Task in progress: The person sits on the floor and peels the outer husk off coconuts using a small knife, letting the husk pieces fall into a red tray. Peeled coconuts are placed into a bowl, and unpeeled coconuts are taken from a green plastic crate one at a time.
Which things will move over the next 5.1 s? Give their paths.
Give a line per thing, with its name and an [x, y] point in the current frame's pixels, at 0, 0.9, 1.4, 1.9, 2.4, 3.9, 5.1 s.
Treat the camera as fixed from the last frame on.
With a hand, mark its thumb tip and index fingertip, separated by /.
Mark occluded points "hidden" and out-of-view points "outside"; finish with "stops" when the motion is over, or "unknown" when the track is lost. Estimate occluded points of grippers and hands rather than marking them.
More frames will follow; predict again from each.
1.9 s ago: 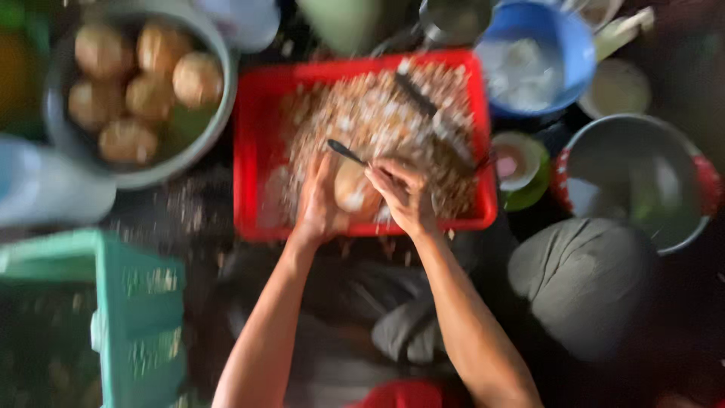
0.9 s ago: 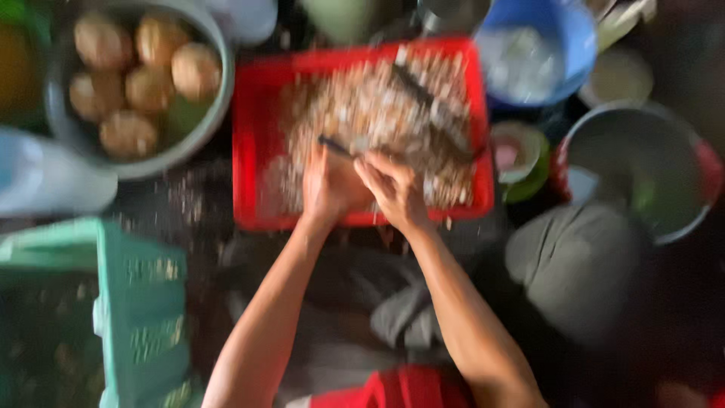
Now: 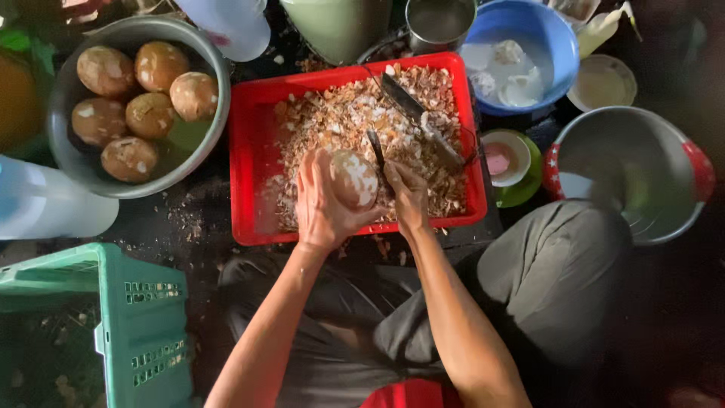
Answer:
partly peeled coconut: [351, 180] [364, 190] [360, 141] [374, 155] [342, 189] [346, 176] [350, 182]
small dark peeling knife: [379, 159] [400, 181] [381, 181] [359, 180] [335, 179] [358, 152] [354, 159]
left hand: [378, 209]/[321, 151] [380, 204]/[346, 151] [386, 154]/[324, 109] [377, 165]/[359, 129] [372, 203]/[331, 152] [368, 203]/[334, 158] [367, 189]/[324, 155]
right hand: [387, 168]/[378, 168] [407, 165]/[400, 152] [390, 118]/[383, 116] [417, 138]/[412, 139] [355, 188]/[355, 176] [365, 164]/[367, 155] [354, 168]/[356, 168]

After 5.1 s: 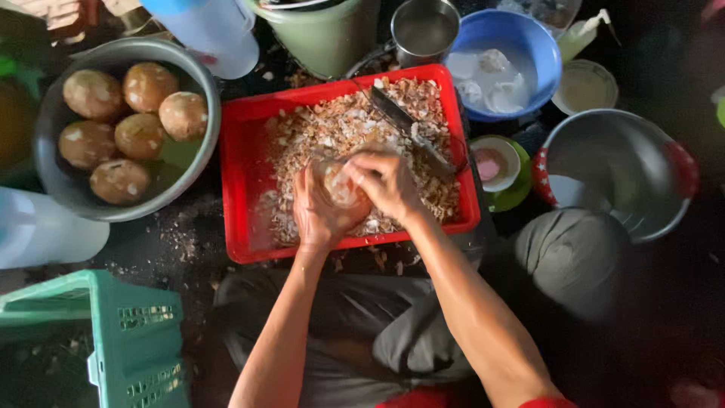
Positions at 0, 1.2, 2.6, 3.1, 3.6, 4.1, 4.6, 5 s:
partly peeled coconut: [342, 184] [338, 193] [346, 174] [343, 175] [347, 170] [346, 166] stops
small dark peeling knife: [346, 161] [328, 173] hidden [368, 161] [399, 155] stops
large broad-bladed knife: [412, 129] [412, 129] [412, 129] [412, 129] [413, 119] [379, 172] [383, 162] [393, 155]
left hand: [360, 191]/[316, 158] [365, 191]/[314, 156] [366, 195]/[325, 146] [367, 200]/[319, 153] [372, 191]/[319, 142] [375, 184]/[334, 149] [371, 182]/[330, 136] [374, 179]/[332, 137]
right hand: [346, 170]/[347, 169] [351, 171]/[354, 165] [347, 154]/[344, 155] [372, 167]/[369, 160] [421, 144]/[428, 124] [391, 183]/[397, 176] [392, 171]/[401, 164] [405, 159]/[415, 157]

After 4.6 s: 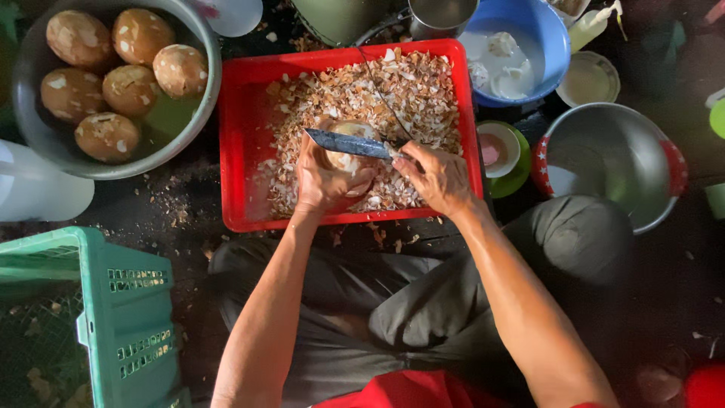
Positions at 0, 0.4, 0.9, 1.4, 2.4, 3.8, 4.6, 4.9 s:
partly peeled coconut: [352, 150] [354, 150] [348, 151] [348, 149] [345, 147] [341, 144] [332, 151] [331, 157]
large broad-bladed knife: [390, 152] [400, 146] [381, 167] [380, 158] [363, 158] [386, 154] [368, 161] [428, 141]
left hand: [375, 171]/[336, 121] [379, 168]/[339, 122] [342, 149]/[323, 116] [372, 167]/[334, 125] [369, 167]/[327, 130] [363, 166]/[323, 129] [360, 172]/[319, 132] [355, 168]/[306, 131]
right hand: [397, 162]/[406, 155] [411, 151]/[420, 149] [384, 177]/[393, 174] [383, 166]/[394, 160] [366, 167]/[382, 165] [399, 159]/[408, 154] [366, 172]/[382, 169] [411, 137]/[411, 140]

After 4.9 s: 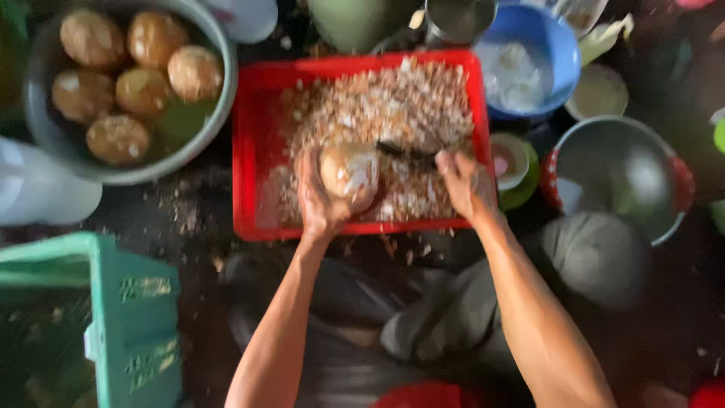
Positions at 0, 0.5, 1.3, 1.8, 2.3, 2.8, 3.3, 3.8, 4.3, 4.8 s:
partly peeled coconut: [349, 171] [351, 165] [352, 182] [351, 183] [348, 203] [344, 210] [352, 224] [346, 215] stops
small dark peeling knife: [417, 155] [417, 155] [417, 155] [417, 155] [392, 183] [380, 205] [365, 233] [357, 212] [357, 223] [353, 204]
large broad-bladed knife: [444, 156] [383, 180] [437, 140] [411, 177] stops
left hand: [372, 183]/[325, 144] [375, 183]/[324, 145] [366, 205]/[336, 149] [371, 206]/[325, 154] [368, 227]/[326, 173] [363, 227]/[331, 184] [353, 232]/[337, 201] [345, 213]/[328, 180] [360, 228]/[328, 196] [355, 233]/[330, 194]
right hand: [429, 153]/[427, 155] [388, 188]/[393, 189] [442, 163]/[446, 142] [439, 178]/[429, 154] [411, 195]/[402, 172] [356, 204]/[355, 198] [359, 210]/[357, 200] [361, 201]/[359, 198] [355, 211]/[356, 208] [352, 190]/[353, 186]

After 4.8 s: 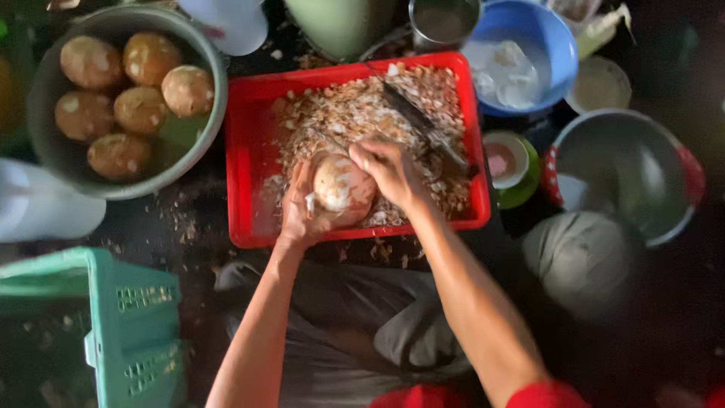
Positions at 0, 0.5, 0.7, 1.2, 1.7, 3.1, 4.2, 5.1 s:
partly peeled coconut: [342, 185] [341, 184] [346, 181] [341, 179] [339, 170] [342, 183] [334, 158] [331, 155]
small dark peeling knife: [349, 153] [349, 161] [364, 155] [316, 149] [314, 146] [369, 158] [360, 131] [336, 123]
left hand: [357, 207]/[324, 157] [362, 203]/[325, 149] [354, 212]/[326, 146] [364, 196]/[327, 145] [365, 193]/[330, 150] [361, 210]/[318, 149] [354, 171]/[314, 124] [358, 168]/[314, 112]
right hand: [352, 152]/[354, 147] [363, 164]/[362, 162] [375, 162]/[368, 159] [325, 154]/[329, 147] [330, 158]/[332, 154] [383, 165]/[377, 163] [361, 142]/[359, 140] [348, 121]/[348, 120]

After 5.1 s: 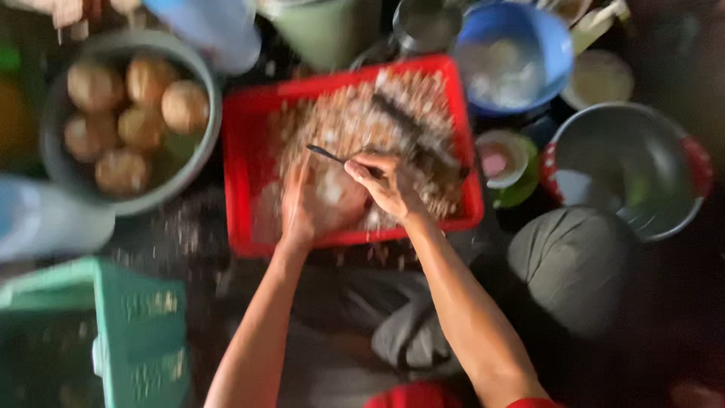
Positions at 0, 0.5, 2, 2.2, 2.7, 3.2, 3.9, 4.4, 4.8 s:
partly peeled coconut: [336, 190] [330, 185] [331, 189] [325, 188] [323, 188] [328, 190] [334, 187] [330, 177] [329, 177]
small dark peeling knife: [340, 160] [342, 165] [352, 164] [349, 170] [312, 176] [324, 169] [372, 161] [342, 145] [352, 151]
left hand: [360, 199]/[321, 156] [346, 184]/[311, 151] [338, 213]/[318, 146] [352, 206]/[292, 163] [324, 189]/[314, 164] [346, 194]/[313, 156] [347, 219]/[305, 155] [350, 200]/[313, 158] [345, 195]/[304, 150]
right hand: [350, 159]/[350, 155] [356, 164]/[355, 156] [365, 167]/[359, 167] [363, 178]/[356, 172] [336, 179]/[334, 171] [343, 171]/[340, 171] [365, 166]/[363, 161] [347, 165]/[341, 161] [358, 147]/[357, 154]

